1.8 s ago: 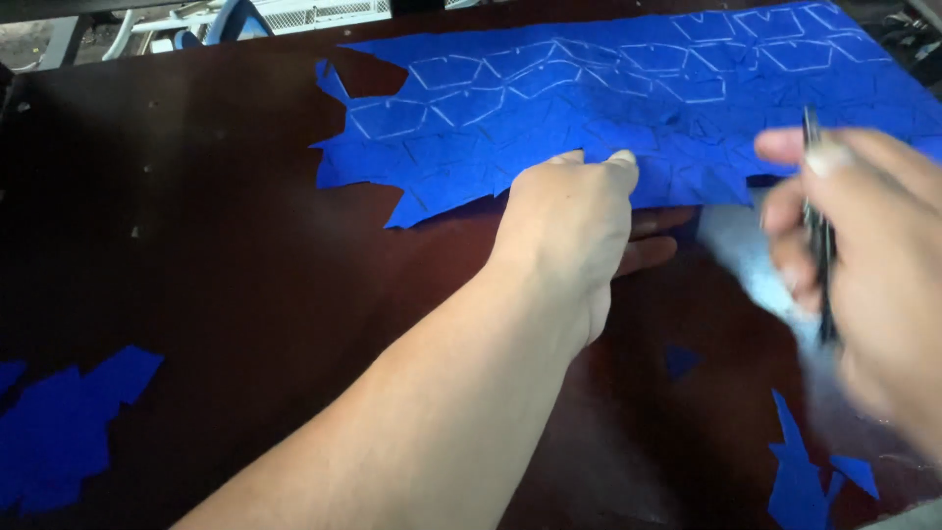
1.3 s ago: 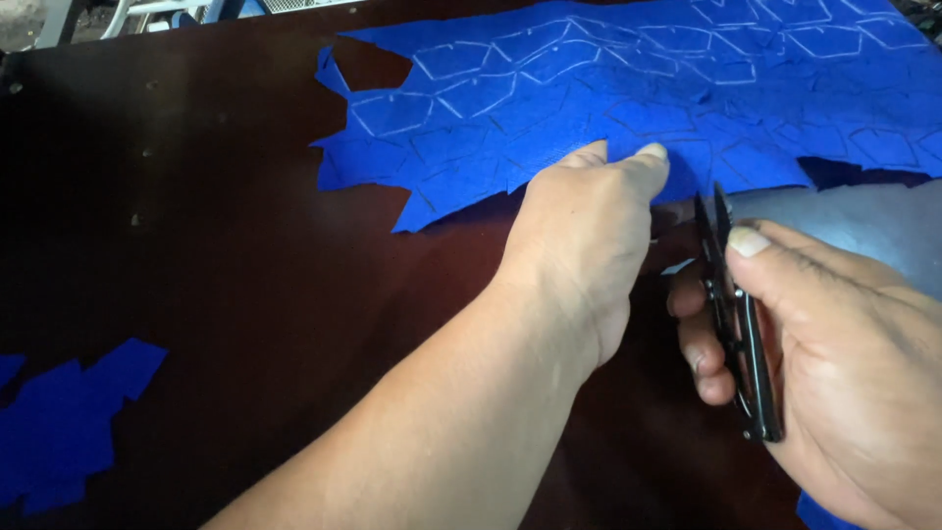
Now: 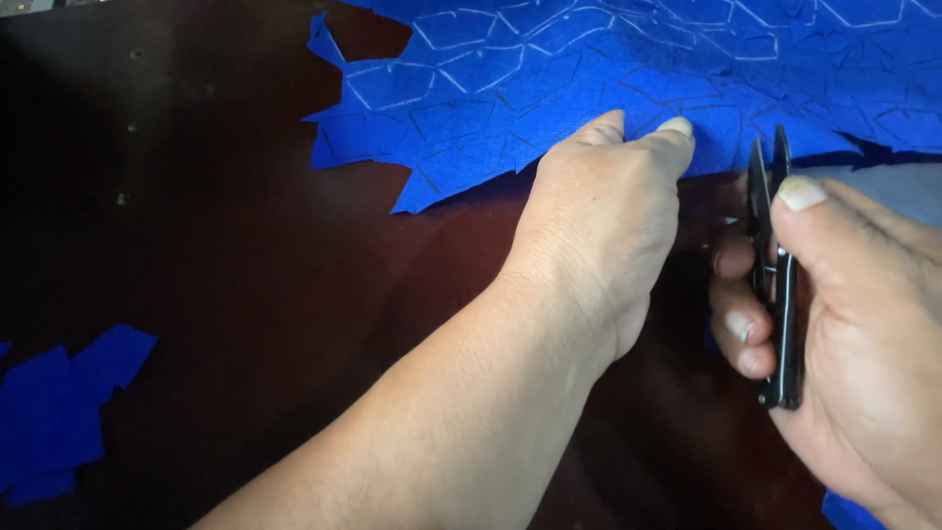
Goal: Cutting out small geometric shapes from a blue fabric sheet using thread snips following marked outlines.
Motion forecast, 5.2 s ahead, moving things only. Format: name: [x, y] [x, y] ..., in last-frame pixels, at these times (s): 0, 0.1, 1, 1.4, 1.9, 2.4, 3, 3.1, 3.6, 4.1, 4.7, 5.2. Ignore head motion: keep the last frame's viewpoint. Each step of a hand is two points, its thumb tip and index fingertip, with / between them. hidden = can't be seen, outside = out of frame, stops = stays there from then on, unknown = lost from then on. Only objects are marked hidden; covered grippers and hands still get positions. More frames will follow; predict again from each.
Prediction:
black thread snips: [776, 272] [774, 291] [767, 257] [756, 255] [755, 255] [762, 247] [763, 255] [760, 256] [766, 250] stops
right hand: [783, 196]/[716, 212] [778, 212]/[705, 221] [765, 177]/[714, 210] [754, 175]/[706, 204] [753, 178]/[716, 208] [763, 172]/[716, 191] [755, 172]/[729, 206] [759, 174]/[730, 206] [756, 176]/[732, 203] [761, 171]/[723, 203] [761, 166]/[729, 200] [757, 165]/[744, 203]

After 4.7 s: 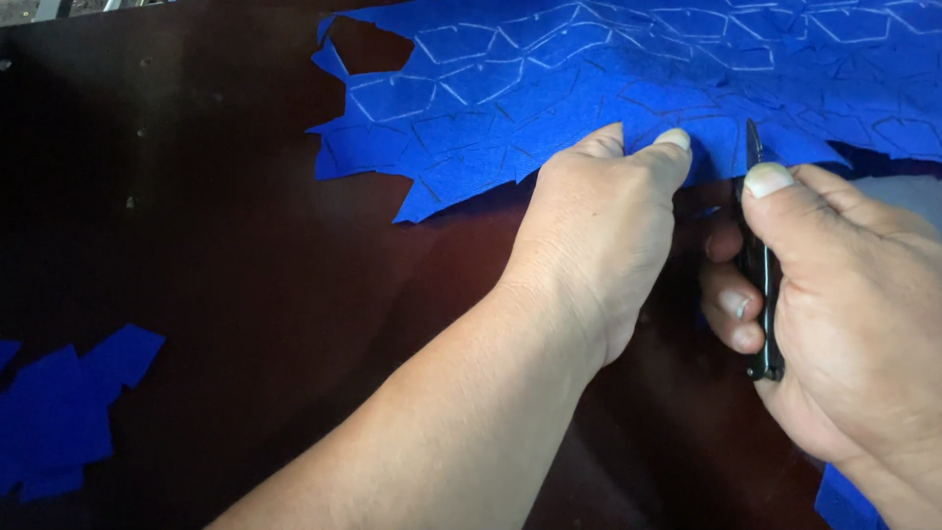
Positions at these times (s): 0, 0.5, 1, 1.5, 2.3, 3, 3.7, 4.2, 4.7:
left hand: [681, 134]/[608, 132] [683, 129]/[610, 132] [679, 127]/[624, 134] [673, 132]/[675, 166] [675, 130]/[649, 160] [681, 127]/[621, 134] [691, 129]/[642, 139] [674, 129]/[671, 176] [676, 141]/[672, 187]
right hand: [754, 178]/[724, 210] [750, 177]/[738, 213] [747, 174]/[745, 216] [747, 177]/[749, 226] [749, 169]/[746, 217] [744, 165]/[739, 208] [750, 162]/[727, 189] [755, 167]/[738, 213] [751, 179]/[713, 214]

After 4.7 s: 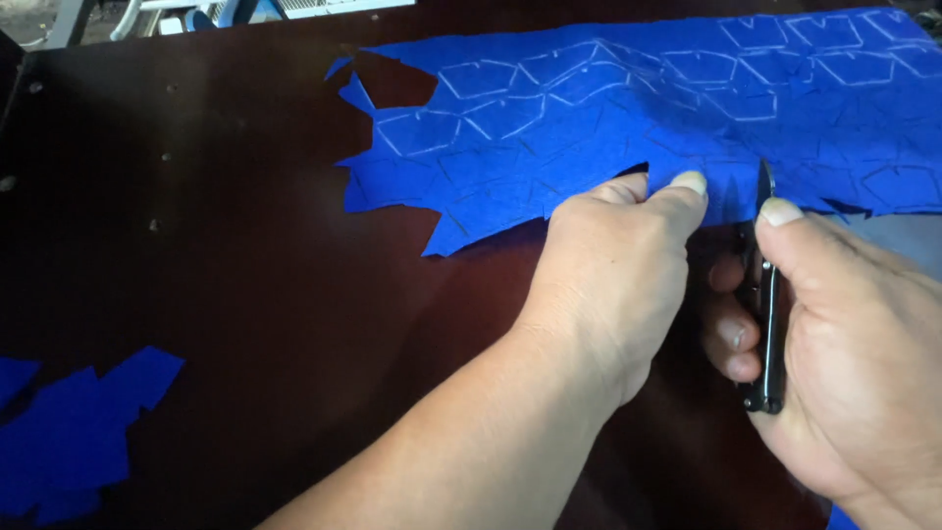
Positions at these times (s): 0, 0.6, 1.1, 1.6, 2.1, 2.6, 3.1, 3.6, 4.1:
black thread snips: [764, 289] [769, 290] [773, 295] [763, 276] stops
left hand: [696, 182]/[695, 229] [696, 175]/[688, 227] [698, 175]/[709, 198] [699, 184]/[683, 231] [696, 187]/[673, 236] [696, 188]/[672, 237] [703, 190]/[672, 237] [709, 195]/[689, 234] [698, 186]/[681, 182]
right hand: [766, 218]/[729, 251] [767, 216]/[729, 244] [775, 212]/[717, 231] [763, 199]/[741, 232] [762, 201]/[731, 227] [764, 197]/[734, 240] [765, 194]/[744, 239] [769, 196]/[734, 224] [777, 198]/[731, 226]

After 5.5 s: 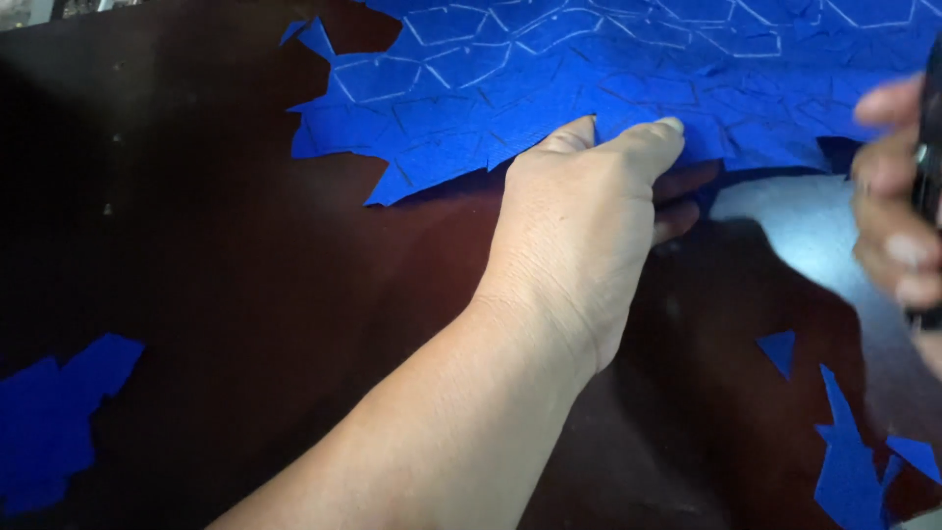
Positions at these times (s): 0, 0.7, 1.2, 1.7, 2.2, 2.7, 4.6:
blue fabric sheet with marked outlines: [640, 71] [680, 24] [715, 11] [752, 15] [767, 25] [790, 5] outside
black thread snips: [929, 191] [821, 17] [840, 40] [830, 139] [829, 117] [823, 125] [803, 115]
left hand: [679, 115]/[588, 130] [666, 85]/[566, 82] [667, 78]/[572, 62] [650, 65]/[639, 47] [641, 56]/[648, 30] [685, 10]/[684, 3] outside
right hand: outside/[857, 96] [816, 35]/[800, 44] [842, 51]/[827, 61] [788, 76]/[739, 106] [822, 44]/[765, 74] [795, 59]/[730, 103] [791, 49]/[713, 100]

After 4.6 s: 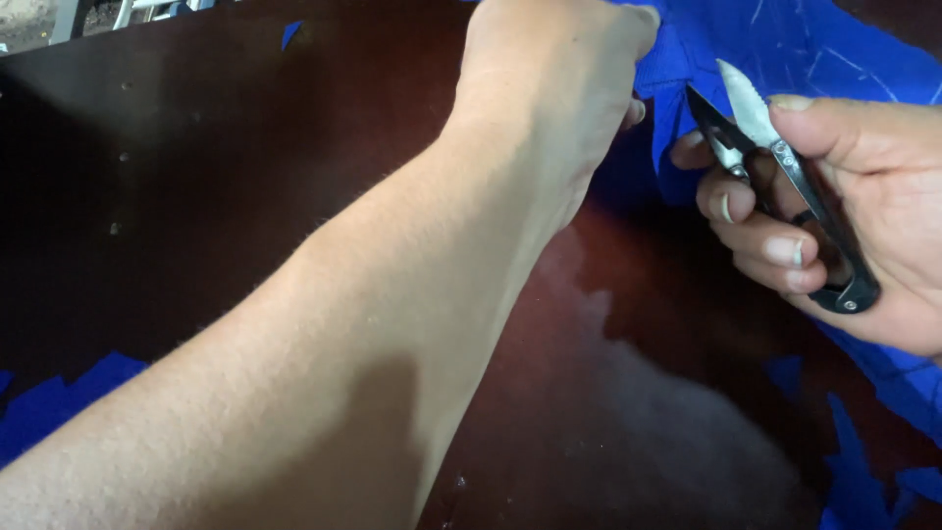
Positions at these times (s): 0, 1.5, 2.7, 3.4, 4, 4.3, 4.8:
blue fabric sheet with marked outlines: [765, 66] [770, 92] [769, 88] [752, 100] [750, 92] [765, 92] [755, 103]
black thread snips: [787, 191] [779, 224] [787, 232] [769, 249] [787, 238] [796, 226] [804, 238]
left hand: [633, 40]/[599, 24] [628, 120]/[632, 110] [631, 133]/[644, 132] [652, 137]/[643, 127] [653, 131]/[660, 126] [661, 121]/[659, 114] [643, 136]/[656, 128]
right hand: [770, 114]/[682, 167] [741, 153]/[672, 204] [749, 156]/[688, 204] [737, 186]/[673, 221] [761, 167]/[712, 217] [776, 147]/[734, 196] [775, 158]/[702, 208]

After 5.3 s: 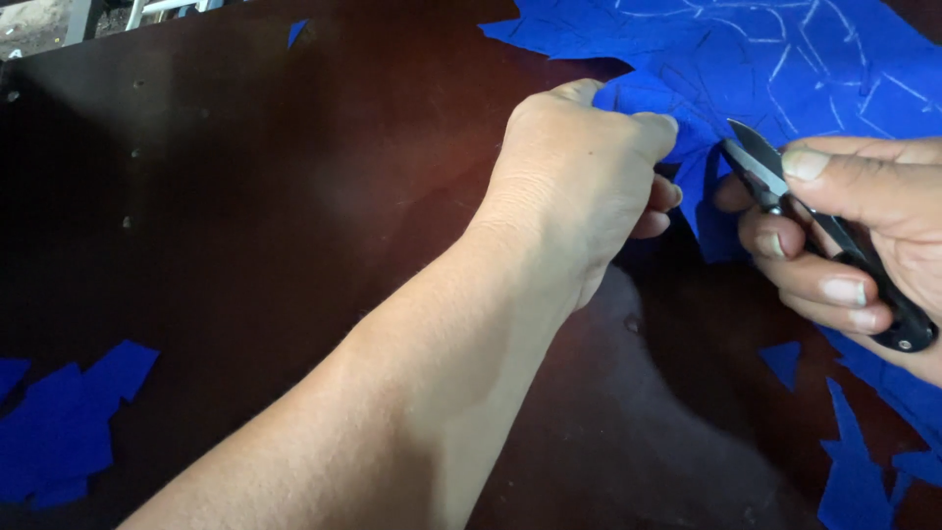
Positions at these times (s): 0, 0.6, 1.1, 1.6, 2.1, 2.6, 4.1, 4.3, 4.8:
blue fabric sheet with marked outlines: [780, 96] [776, 97] [775, 97] [773, 88] [776, 92] [776, 88] [780, 70] [778, 71] [773, 75]
black thread snips: [827, 236] [824, 235] [828, 236] [821, 218] [813, 218] [814, 218] [810, 200] [804, 205] [795, 199]
left hand: [657, 136]/[666, 127] [669, 138]/[668, 128] [672, 135]/[670, 124] [673, 163]/[665, 153] [666, 159]/[670, 156] [687, 128]/[674, 137] [680, 136]/[675, 132] [681, 133]/[675, 137] [676, 155]/[678, 138]
right hand: [788, 159]/[720, 203] [777, 161]/[722, 205] [782, 162]/[725, 205] [767, 147]/[716, 203] [765, 149]/[714, 199] [771, 150]/[717, 198] [763, 130]/[727, 183] [752, 138]/[732, 190] [745, 136]/[722, 185]

